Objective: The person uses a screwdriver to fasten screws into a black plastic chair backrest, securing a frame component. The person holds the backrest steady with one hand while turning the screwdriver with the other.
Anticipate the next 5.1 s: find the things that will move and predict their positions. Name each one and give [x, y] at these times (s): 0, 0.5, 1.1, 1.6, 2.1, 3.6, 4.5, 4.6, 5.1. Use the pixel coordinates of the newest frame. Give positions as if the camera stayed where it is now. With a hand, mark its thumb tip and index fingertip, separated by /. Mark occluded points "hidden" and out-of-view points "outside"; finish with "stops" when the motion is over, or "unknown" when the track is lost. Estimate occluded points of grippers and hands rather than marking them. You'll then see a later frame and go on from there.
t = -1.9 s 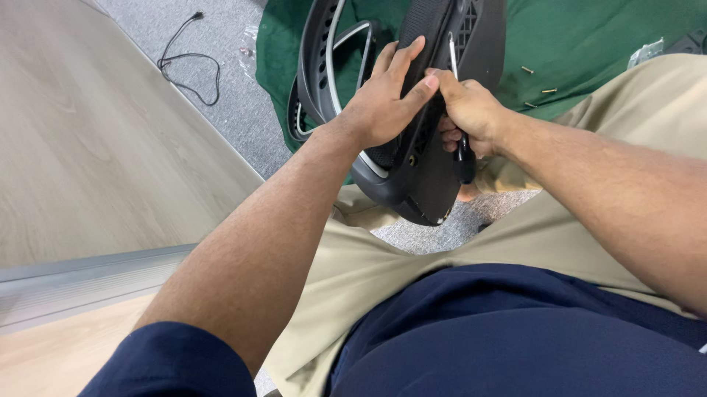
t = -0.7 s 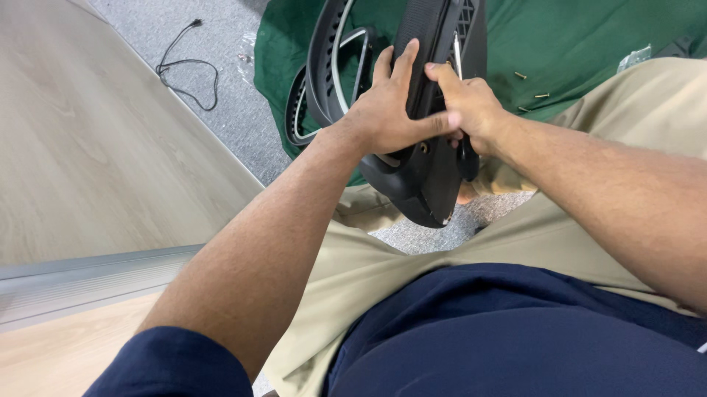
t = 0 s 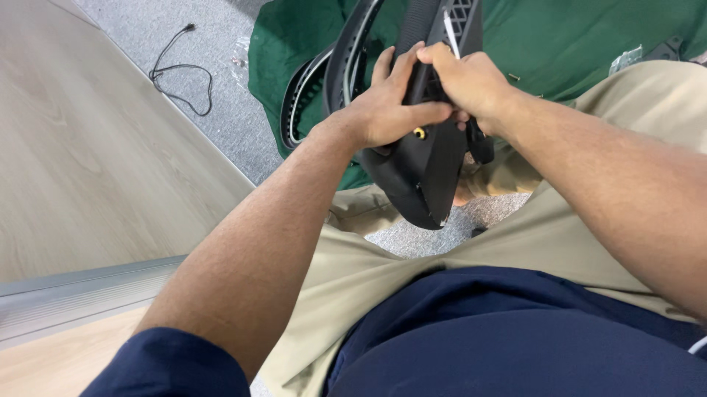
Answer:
black padded chair panel: [444, 135] [412, 118] [402, 122] [411, 130] [417, 130] [423, 143] [432, 142] stops
black and silver loop armrest frame: [373, 73] [318, 99] [323, 94] [333, 88] [336, 87] [353, 100] stops
black-handled screwdriver: [466, 94] [449, 122] [438, 111] [433, 95] [436, 101] [441, 114] [460, 116] [464, 114] [458, 98]
brass screw: hidden hidden [413, 100] [399, 86] hidden [426, 121] [417, 110] [417, 110] [413, 105]
left hand: [444, 120]/[418, 38] [367, 167]/[323, 80] [357, 165]/[330, 77] [375, 160]/[353, 58] [388, 167]/[365, 66] [389, 120]/[361, 80] [402, 134]/[352, 74] [403, 134]/[355, 75] [416, 141]/[349, 70]
right hand: [427, 50]/[436, 94] [427, 110]/[424, 118] [401, 102]/[402, 106] [404, 73]/[408, 81] [394, 74]/[415, 95] [407, 111]/[409, 115] [425, 114]/[429, 123] [423, 110]/[435, 120] [417, 105]/[424, 109]

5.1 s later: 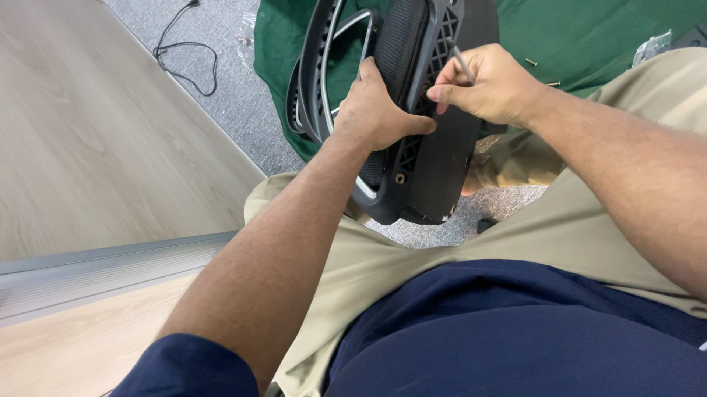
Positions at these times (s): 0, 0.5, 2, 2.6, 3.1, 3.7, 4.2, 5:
black padded chair panel: [447, 130] [434, 132] [433, 140] [434, 111] [441, 110] [450, 116] stops
black and silver loop armrest frame: [365, 88] [348, 81] [345, 83] [339, 84] [339, 82] [353, 79] stops
black-handled screwdriver: [475, 88] [451, 94] [435, 103] [467, 108] [505, 100] [511, 103] [516, 112] [508, 118]
brass screw: [428, 95] [420, 88] hidden [410, 88] [404, 88] [424, 87] [425, 87] [426, 93]
left hand: [429, 132]/[361, 57] [425, 127]/[356, 53] [417, 125]/[348, 60] [408, 122]/[341, 60] [404, 126]/[347, 71] [417, 124]/[361, 52] [417, 125]/[362, 52] [420, 134]/[370, 52]
right hand: [432, 95]/[439, 99] [420, 70]/[428, 102] [413, 90]/[425, 92] [451, 97]/[449, 89] [480, 120]/[465, 82] [502, 124]/[481, 96] [499, 119]/[481, 99] [508, 145]/[522, 118]

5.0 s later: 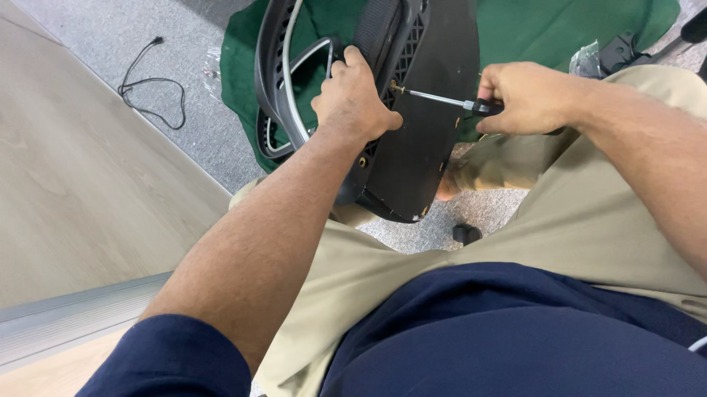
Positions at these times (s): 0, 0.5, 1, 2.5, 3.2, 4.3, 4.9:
black-handled screwdriver: [477, 107] [475, 104] [477, 107] [479, 95] [483, 93] stops
right hand: [480, 132]/[490, 107] [478, 135]/[497, 116] [472, 113]/[485, 130] [480, 100]/[500, 110] [479, 102]/[489, 102] [485, 111]/[493, 106] [479, 113]/[491, 117]

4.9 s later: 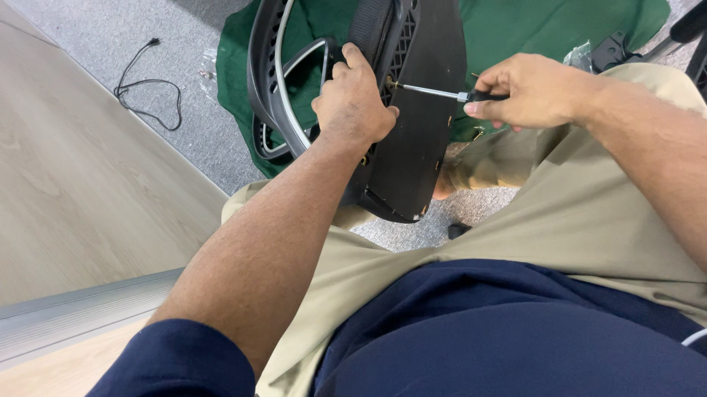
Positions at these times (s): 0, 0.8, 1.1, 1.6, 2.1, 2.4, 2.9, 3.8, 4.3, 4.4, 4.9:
black padded chair panel: [424, 107] [417, 108] [419, 112] [423, 111] [433, 136] [437, 136] [428, 130] [417, 108] [429, 98] [440, 99] [446, 107]
black and silver loop armrest frame: [320, 75] [316, 75] [316, 74] [325, 74] [350, 77] [353, 80] [350, 95] [341, 94] [357, 79] [370, 81] [373, 93]
black-handled screwdriver: [473, 98] [464, 100] [459, 123] [490, 102] [463, 75] [461, 72] [448, 78] [440, 88] [459, 70] [467, 71] [464, 95]
brass screw: [393, 85] [384, 84] [384, 88] [398, 86] hidden hidden hidden [405, 122] [415, 132] [417, 135] [426, 144]
left hand: [394, 117]/[341, 44] [386, 118]/[332, 47] [380, 122]/[342, 45] [394, 119]/[353, 42] [435, 121]/[385, 38] [431, 126]/[389, 38] [429, 122]/[374, 58] [414, 143]/[357, 89] [419, 134]/[386, 74] [422, 138]/[397, 72] [418, 161]/[391, 95]
right hand: [468, 113]/[480, 117] [460, 117]/[473, 102] [450, 121]/[457, 142] [480, 125]/[502, 116] [433, 91]/[436, 101] [437, 88]/[443, 94] [409, 96]/[418, 108] [422, 84]/[416, 95] [445, 66]/[443, 83] [450, 65]/[450, 80] [446, 96]/[451, 109]

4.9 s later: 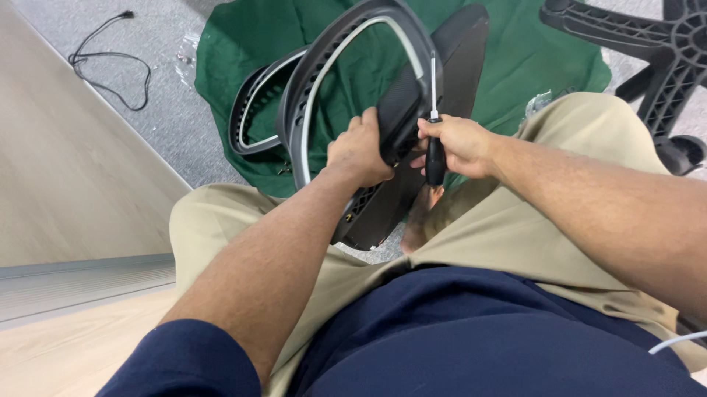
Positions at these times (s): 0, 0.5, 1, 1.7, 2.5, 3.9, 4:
black padded chair panel: [418, 132] [379, 120] [365, 119] stops
black and silver loop armrest frame: [351, 108] [298, 113] [277, 104] [277, 101] [276, 106] stops
black-handled screwdriver: [434, 124] [401, 150] [393, 142] [380, 142] [381, 140] stops
brass screw: [395, 164] [338, 151] [322, 132] [323, 123] stops
left hand: [387, 179]/[367, 113] [342, 170]/[295, 106] [327, 147]/[280, 93] [332, 137]/[284, 87] [328, 139]/[284, 93] [330, 145]/[282, 98] [330, 145]/[281, 97]
right hand: [419, 122]/[421, 134] [399, 170]/[401, 159] [397, 160]/[403, 143] [384, 151]/[390, 144] [384, 151]/[397, 142] [378, 143]/[387, 137] [379, 142]/[388, 148]

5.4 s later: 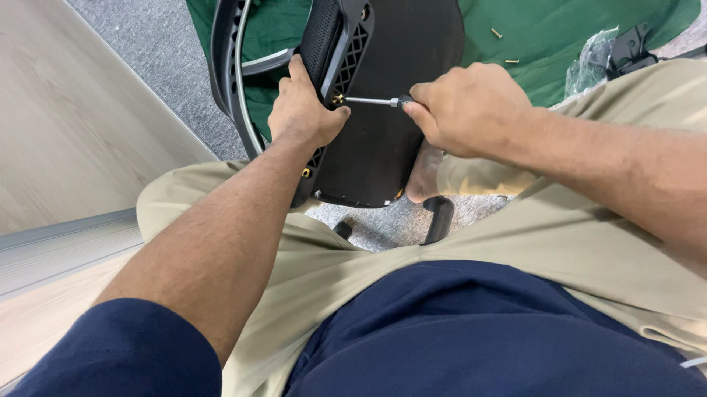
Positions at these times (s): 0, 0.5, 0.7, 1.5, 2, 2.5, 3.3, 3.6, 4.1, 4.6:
black-handled screwdriver: [405, 104] [404, 114] [406, 108] [404, 112] [406, 106] [405, 102] [404, 120] [405, 114] [405, 119] [403, 120]
right hand: [412, 111]/[430, 109] [422, 132]/[423, 122] [412, 116]/[418, 103] [413, 107]/[421, 116] [419, 116]/[424, 103] [418, 114]/[422, 96] [408, 119]/[421, 124] [418, 130]/[422, 109] [419, 139]/[430, 117] [398, 130]/[412, 142]

